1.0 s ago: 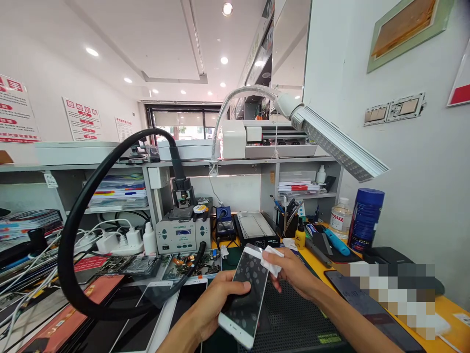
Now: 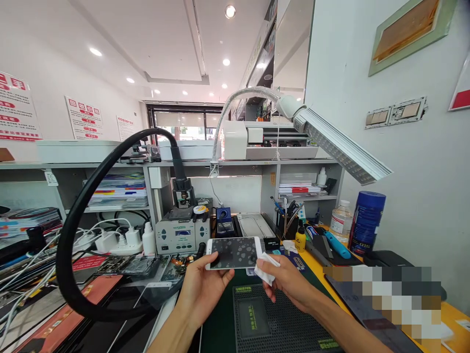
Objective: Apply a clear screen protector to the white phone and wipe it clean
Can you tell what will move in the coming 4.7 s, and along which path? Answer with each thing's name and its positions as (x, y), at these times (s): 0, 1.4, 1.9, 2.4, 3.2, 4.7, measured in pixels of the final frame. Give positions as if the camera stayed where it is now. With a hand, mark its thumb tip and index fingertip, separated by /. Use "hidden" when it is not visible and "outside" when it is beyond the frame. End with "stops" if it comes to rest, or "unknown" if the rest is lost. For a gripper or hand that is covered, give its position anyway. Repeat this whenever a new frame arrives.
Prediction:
white smartphone: (234, 253) (225, 276) (223, 272) (222, 273) stops
white cleaning cloth: (266, 269) (247, 293) (244, 304) (246, 304) (253, 286) (234, 318)
left hand: (221, 253)/(220, 248) (228, 255)/(231, 250) (227, 254)/(230, 249) (226, 254)/(229, 248) (224, 255)/(229, 249) (221, 256)/(225, 249)
right hand: (258, 260)/(262, 273) (240, 279)/(257, 312) (232, 297)/(250, 334) (234, 296)/(247, 335) (243, 277)/(252, 309) (219, 308)/(235, 339)

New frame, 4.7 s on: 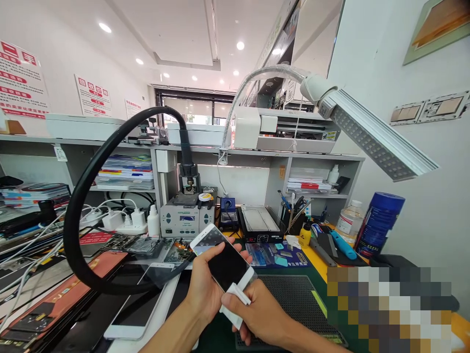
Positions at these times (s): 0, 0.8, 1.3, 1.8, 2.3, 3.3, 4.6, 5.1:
white smartphone: (222, 262) (222, 264) (224, 266) (230, 267) (237, 274) (245, 292) (244, 239) (229, 250)
white cleaning cloth: (235, 305) (246, 295) (249, 293) (251, 292) (255, 282) (270, 263) (274, 257) (258, 281)
left hand: (226, 244)/(230, 238) (228, 243)/(233, 240) (223, 245)/(230, 246) (236, 244)/(236, 248) (243, 256)/(243, 256) (260, 268)/(265, 266) (223, 237)/(232, 237) (236, 247)/(235, 234)
right hand: (222, 295)/(235, 325) (234, 292)/(244, 315) (240, 289)/(249, 315) (241, 285)/(252, 309) (247, 276)/(261, 299) (263, 254)/(264, 262) (267, 244)/(269, 256) (252, 269)/(254, 286)

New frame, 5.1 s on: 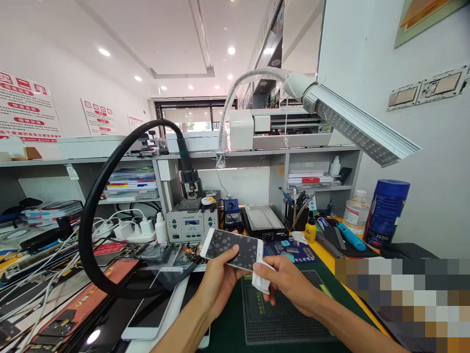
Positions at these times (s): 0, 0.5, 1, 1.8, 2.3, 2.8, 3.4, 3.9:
white smartphone: (232, 249) (234, 254) (237, 253) (237, 250) (238, 253) (244, 266) (245, 276) (249, 281)
white cleaning cloth: (261, 277) (262, 284) (262, 279) (260, 280) (257, 295) (262, 304) (262, 288) (270, 266)
left hand: (238, 245)/(237, 234) (240, 248)/(240, 249) (243, 248)/(243, 253) (242, 247)/(246, 253) (243, 249)/(248, 250) (249, 262)/(250, 261) (248, 250)/(260, 268) (260, 260)/(273, 269)
right hand: (255, 265)/(258, 283) (255, 279)/(256, 285) (255, 269)/(261, 268) (256, 271)/(258, 283) (252, 284)/(257, 301) (252, 297)/(267, 319) (255, 280)/(258, 279) (264, 254)/(262, 257)

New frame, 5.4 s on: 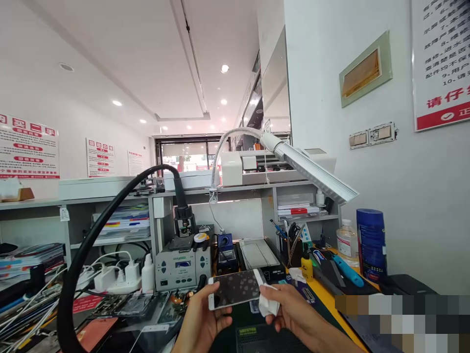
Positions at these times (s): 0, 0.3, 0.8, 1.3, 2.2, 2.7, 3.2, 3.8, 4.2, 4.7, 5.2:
white smartphone: (236, 288) (234, 287) (231, 295) (228, 294) (228, 298) (230, 298) (234, 306) (239, 325) (242, 327) (245, 336) (242, 290)
white cleaning cloth: (269, 301) (264, 314) (258, 336) (258, 330) (261, 321) (260, 324) (255, 349) (256, 350) (260, 322) (267, 297) (271, 290)
left hand: (221, 281)/(221, 284) (227, 283)/(230, 288) (241, 293)/(240, 295) (239, 292)/(240, 295) (239, 295)/(241, 297) (238, 294)/(241, 297) (237, 297)/(238, 292) (241, 305)/(245, 303) (246, 308)/(252, 308) (252, 314)/(257, 312) (220, 279)/(232, 289)
right hand: (259, 283)/(262, 298) (253, 292)/(259, 309) (248, 315)/(253, 333) (249, 308)/(256, 339) (254, 299)/(258, 313) (253, 301)/(255, 327) (247, 324)/outside (246, 332)/outside (254, 309)/(247, 290) (261, 282)/(260, 301) (267, 274)/(266, 287)

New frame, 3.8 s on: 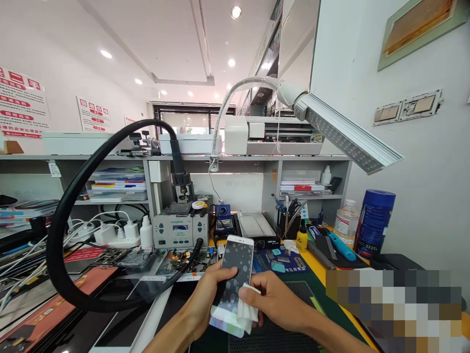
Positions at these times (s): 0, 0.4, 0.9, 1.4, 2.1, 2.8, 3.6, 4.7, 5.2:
white smartphone: (234, 284) (236, 286) (239, 294) (239, 255) (228, 251) (225, 254) (226, 259) stops
white cleaning cloth: (248, 306) (255, 283) (263, 263) (267, 257) (258, 272) (247, 296) (248, 287) (251, 285) (248, 300)
left hand: (237, 267)/(240, 265) (242, 270)/(247, 271) (247, 276)/(252, 275) (217, 243)/(228, 253) (207, 241)/(217, 240) (225, 251)/(227, 248) (232, 256)/(234, 254) (229, 255)/(229, 255) (230, 254)/(233, 252)
right hand: (240, 291)/(247, 309) (250, 272)/(243, 255) (259, 249)/(255, 266) (265, 243)/(262, 254) (254, 253)/(253, 271) (240, 275)/(245, 296) (244, 273)/(249, 281) (248, 269)/(247, 283) (245, 282)/(244, 302)

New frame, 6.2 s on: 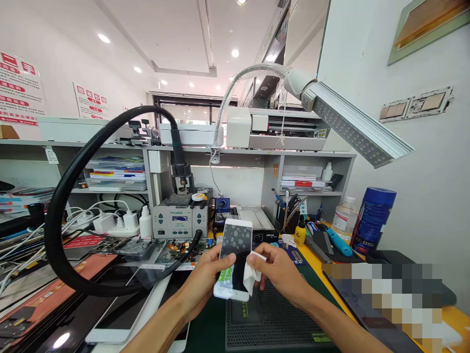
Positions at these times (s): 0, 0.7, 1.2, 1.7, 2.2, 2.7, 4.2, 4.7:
white smartphone: (234, 259) (242, 273) (242, 278) (243, 260) (232, 246) (227, 243) (227, 246) (229, 248)
white cleaning cloth: (253, 272) (264, 254) (264, 254) (267, 251) (261, 255) (255, 263) (245, 284) (241, 289)
left hand: (237, 254)/(243, 245) (248, 267)/(256, 258) (249, 272)/(256, 269) (236, 265)/(237, 257) (219, 240)/(222, 242) (215, 238)/(218, 237) (232, 247)/(233, 250) (231, 247)/(235, 246)
right hand: (249, 257)/(251, 264) (261, 239)/(253, 243) (261, 237)/(257, 251) (263, 236)/(261, 245) (257, 241)/(257, 253) (252, 246)/(252, 261) (238, 270)/(240, 285) (236, 278)/(236, 265)

